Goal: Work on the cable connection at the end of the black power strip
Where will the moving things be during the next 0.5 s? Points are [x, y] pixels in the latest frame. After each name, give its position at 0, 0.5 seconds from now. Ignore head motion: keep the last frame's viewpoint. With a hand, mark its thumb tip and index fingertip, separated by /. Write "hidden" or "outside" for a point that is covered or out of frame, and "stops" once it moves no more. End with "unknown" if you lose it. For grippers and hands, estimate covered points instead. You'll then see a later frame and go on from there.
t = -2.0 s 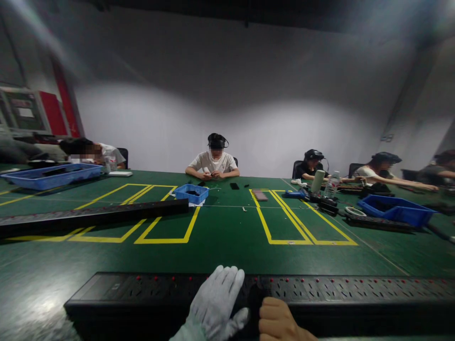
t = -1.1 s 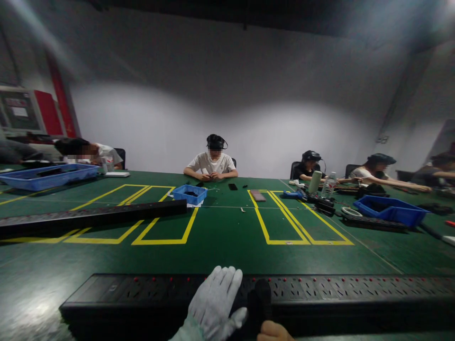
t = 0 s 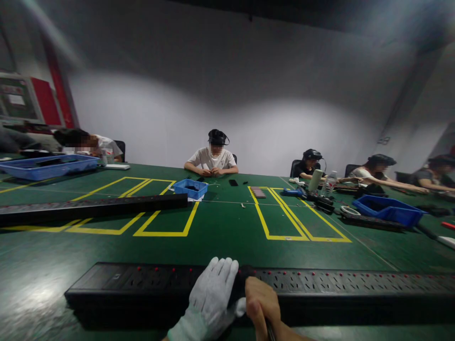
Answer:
black power plug with cable: [246, 282] [240, 289]
left hand: [243, 298]/[237, 264] [236, 292]/[238, 264]
right hand: [255, 304]/[254, 321] [236, 336]/[252, 340]

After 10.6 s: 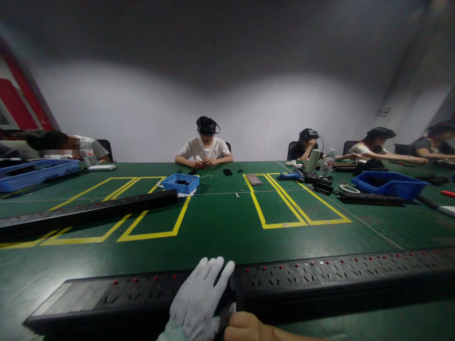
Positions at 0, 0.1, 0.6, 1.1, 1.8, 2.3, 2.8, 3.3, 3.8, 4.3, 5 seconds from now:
black power plug with cable: [237, 286] [237, 286] [237, 286] [237, 286] [237, 286] [237, 274] [232, 287] [229, 267] [212, 283] [208, 297] [217, 287]
left hand: [225, 296]/[232, 265] [225, 296]/[232, 265] [225, 296]/[231, 265] [226, 296]/[232, 265] [226, 296]/[231, 266] [229, 298]/[229, 264] [221, 291]/[229, 264] [227, 302]/[209, 266] [225, 303]/[207, 268] [210, 286]/[207, 264] [220, 295]/[210, 263]
right hand: outside outside outside outside outside [226, 313]/[237, 323] outside [243, 225]/[249, 254] [220, 242]/[225, 269] outside outside

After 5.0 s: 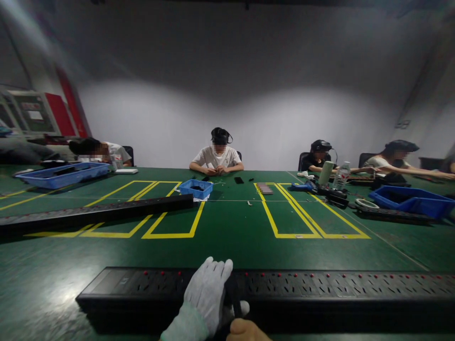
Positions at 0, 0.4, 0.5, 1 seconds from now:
black power plug with cable: [234, 288] [241, 288] [243, 287] [253, 287]
left hand: [237, 296]/[229, 263] [254, 303]/[241, 261] [255, 301]/[244, 262] [256, 303]/[249, 265]

